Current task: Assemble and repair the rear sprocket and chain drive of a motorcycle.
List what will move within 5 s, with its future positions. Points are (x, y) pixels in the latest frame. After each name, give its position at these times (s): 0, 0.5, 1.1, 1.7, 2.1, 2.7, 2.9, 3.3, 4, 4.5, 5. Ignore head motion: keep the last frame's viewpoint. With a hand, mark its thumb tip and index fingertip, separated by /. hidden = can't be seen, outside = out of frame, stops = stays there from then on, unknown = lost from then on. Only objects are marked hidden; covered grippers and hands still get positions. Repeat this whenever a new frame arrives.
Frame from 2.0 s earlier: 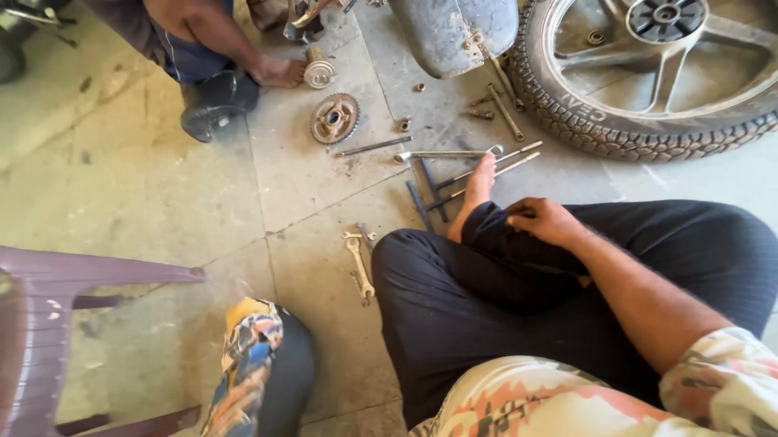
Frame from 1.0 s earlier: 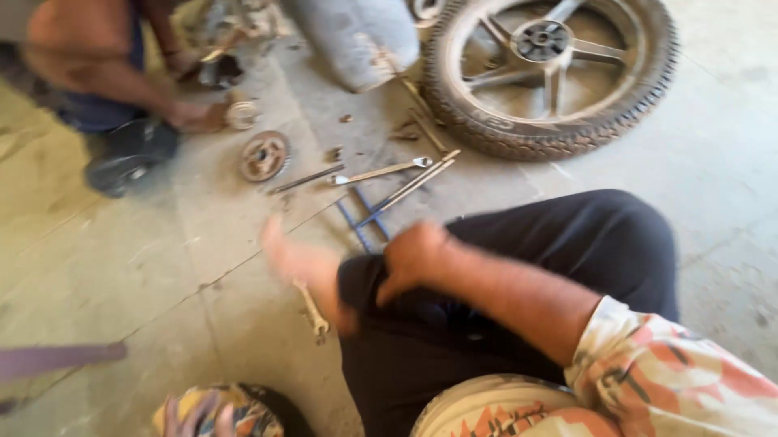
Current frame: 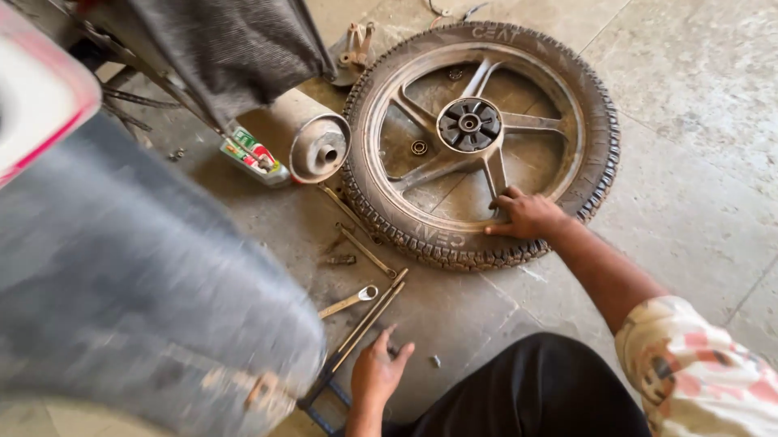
motorcycle wheel with CEAT tyre: (474, 134) (481, 130) (476, 144) (472, 168) stops
toothed rear sprocket with hub: (169, 319) (169, 319) (169, 319) (169, 319) (169, 319) (169, 319) (169, 319) (169, 319) (197, 326) (343, 316) (362, 298)
small round ball bearing: (456, 74) (456, 74) (456, 74) (456, 74) (445, 125) (431, 198) (386, 281) (316, 344) (355, 281) (379, 243) hidden
left hand: (412, 346)/(394, 326) (403, 346)/(385, 325) (439, 335)/(406, 320) (433, 328)/(406, 311) (451, 344)/(429, 319) (404, 297)/(383, 278) (296, 302)/(286, 293) (207, 324)/(226, 318) (201, 329)/(198, 330) (309, 329)/(310, 323) (342, 306)/(338, 303)
right hand: (484, 236)/(491, 205) (491, 249)/(495, 230) (553, 277)/(550, 251) (506, 143)/(514, 138) (457, 102)/(457, 99) (448, 190)/(432, 191) (406, 260)/(388, 271) (332, 322)/(324, 336) (388, 251)/(379, 254) (380, 220)/(368, 231) (369, 241)/(357, 253)

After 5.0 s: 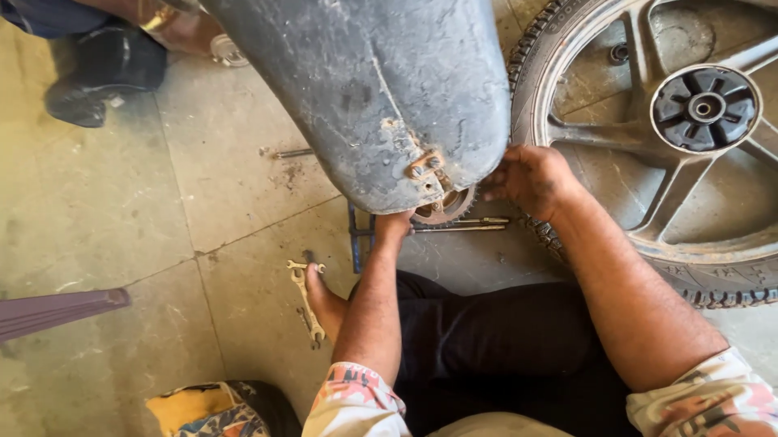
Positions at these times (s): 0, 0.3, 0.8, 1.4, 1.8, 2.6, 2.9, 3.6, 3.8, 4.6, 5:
toothed rear sprocket with hub: (442, 203) (435, 196) (422, 185) (412, 196) (441, 206) (427, 211) (435, 183) (434, 183) (431, 184) (444, 180) (453, 183)
left hand: (416, 200)/(412, 196) (403, 193)/(395, 177) (405, 197)/(389, 182) (407, 169)/(412, 173) (440, 189)/(440, 178) (393, 169)/(393, 154) (412, 161)/(406, 159) (411, 157)/(407, 158) (410, 160)/(405, 160) (447, 173)/(415, 164) (449, 175)/(411, 164)
right hand: (507, 148)/(484, 154) (496, 134)/(469, 144) (457, 188)/(456, 174) (453, 207)/(447, 188) (472, 165)/(462, 156) (466, 182)/(464, 165) (451, 195)/(449, 184) (459, 196)/(455, 176) (453, 194)/(443, 156) (452, 195)/(447, 168) (515, 167)/(526, 166)

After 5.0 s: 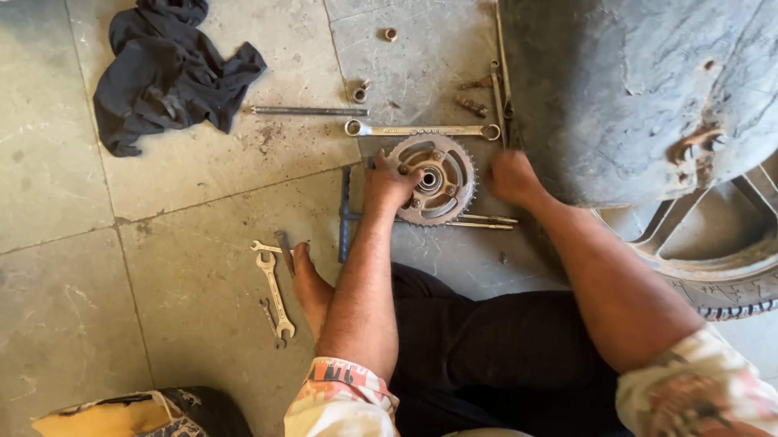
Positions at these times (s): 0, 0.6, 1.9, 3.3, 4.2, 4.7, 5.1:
toothed rear sprocket with hub: (429, 180) (443, 176) (438, 174) (445, 171) stops
blue T-handle socket wrench: (472, 217) (422, 224) (528, 154) (546, 172) (494, 178) (560, 130) (582, 140)
blue T-handle socket wrench: (455, 223) (412, 231) (434, 302) stops
left hand: (420, 171)/(377, 150) (404, 133)/(381, 131) (443, 184)/(376, 149) (398, 161)/(399, 160) stops
right hand: (485, 175)/(493, 176) (478, 254)/(476, 247) (580, 217)/(581, 212) (592, 231)/(591, 224) (564, 215)/(571, 209) (594, 209)/(592, 210) (600, 217)/(593, 216)

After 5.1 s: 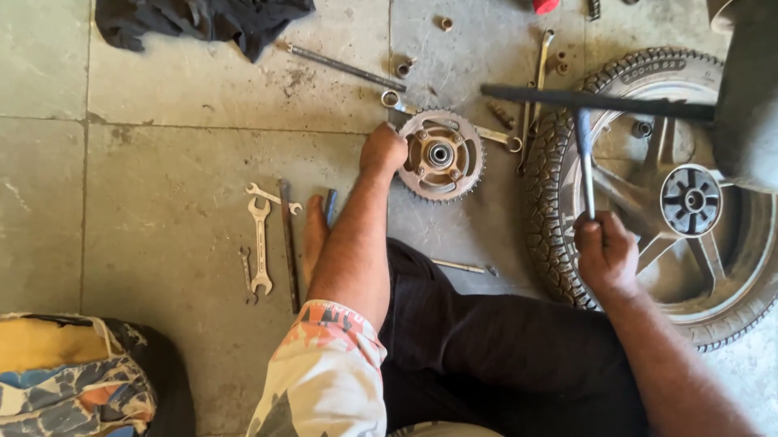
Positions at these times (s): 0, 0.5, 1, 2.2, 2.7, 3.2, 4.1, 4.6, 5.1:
blue T-handle socket wrench: (585, 154) (486, 182) (493, 164) (573, 161) (486, 179) (527, 155) (488, 181) (509, 169) (566, 161)
right hand: (583, 224)/(574, 223) (543, 225)/(540, 220) (546, 215)/(546, 207) (574, 224)/(569, 225) (549, 226)/(547, 225) (552, 222)/(552, 220) (548, 229)/(548, 226) (545, 223)/(547, 219) (562, 226)/(552, 220)

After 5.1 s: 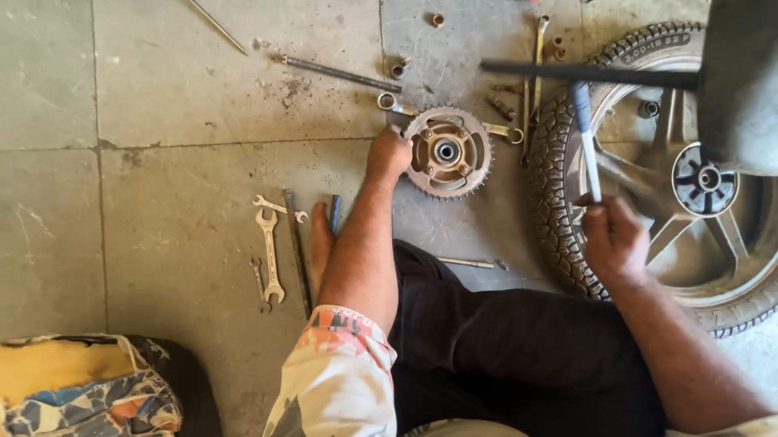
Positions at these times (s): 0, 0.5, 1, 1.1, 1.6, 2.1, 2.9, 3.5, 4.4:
toothed rear sprocket with hub: (447, 152) (444, 149) (449, 149) (447, 149) (447, 149) (453, 151) (457, 145) (437, 143) (413, 162)
blue T-handle socket wrench: (587, 140) (495, 168) (582, 131) (520, 166) (523, 154) (537, 142) (422, 130) (389, 95) (394, 93)
long silver ring spanner: (489, 127) (489, 127) (489, 127) (489, 127) (489, 127) (489, 127) (489, 127) (489, 127) (439, 114)
left hand: (411, 140)/(400, 132) (406, 131)/(399, 128) (412, 137)/(401, 132) (411, 135)/(401, 131) (410, 132)/(397, 124) (417, 136)/(407, 128) (376, 78)/(385, 77) (398, 93)/(404, 78) (396, 99)/(407, 90)
right hand: (587, 207)/(576, 202) (557, 214)/(557, 211) (586, 206)/(578, 203) (569, 212)/(567, 209) (568, 207)/(569, 199) (577, 206)/(579, 196) (502, 206)/(503, 186) (449, 177)/(471, 135) (489, 141)/(483, 112)

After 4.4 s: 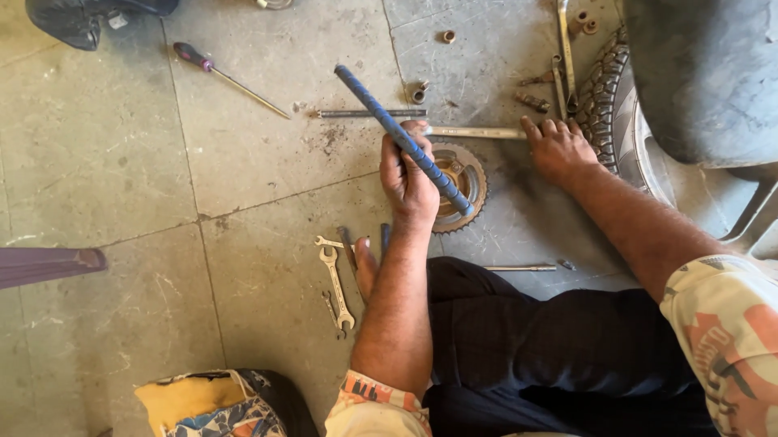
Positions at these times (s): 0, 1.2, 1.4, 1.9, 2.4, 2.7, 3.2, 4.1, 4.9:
blue T-handle socket wrench: (406, 143) (471, 153) (475, 146) (470, 146) (450, 135) (461, 134) (450, 127) (465, 141) (441, 136)
long silver ring spanner: (477, 132) (665, 205) (662, 181) (652, 86) (612, 135) (580, 122) (518, 96) hidden (597, 117)
left hand: (408, 148)/(419, 136) (499, 156)/(478, 173) (503, 152)/(482, 169) (492, 150)/(474, 171) (482, 137)/(463, 157) (488, 138)/(473, 156) (479, 129)/(459, 153) (492, 145)/(476, 162) (472, 134)/(458, 155)
right hand: (536, 147)/(523, 119) (726, 366)/(727, 324) (749, 270)/(752, 255) (725, 281)/(732, 189) (698, 286)/(696, 218) (737, 232)/(719, 192) (600, 238)/(590, 177) (576, 236)/(571, 180) (655, 263)/(661, 204)

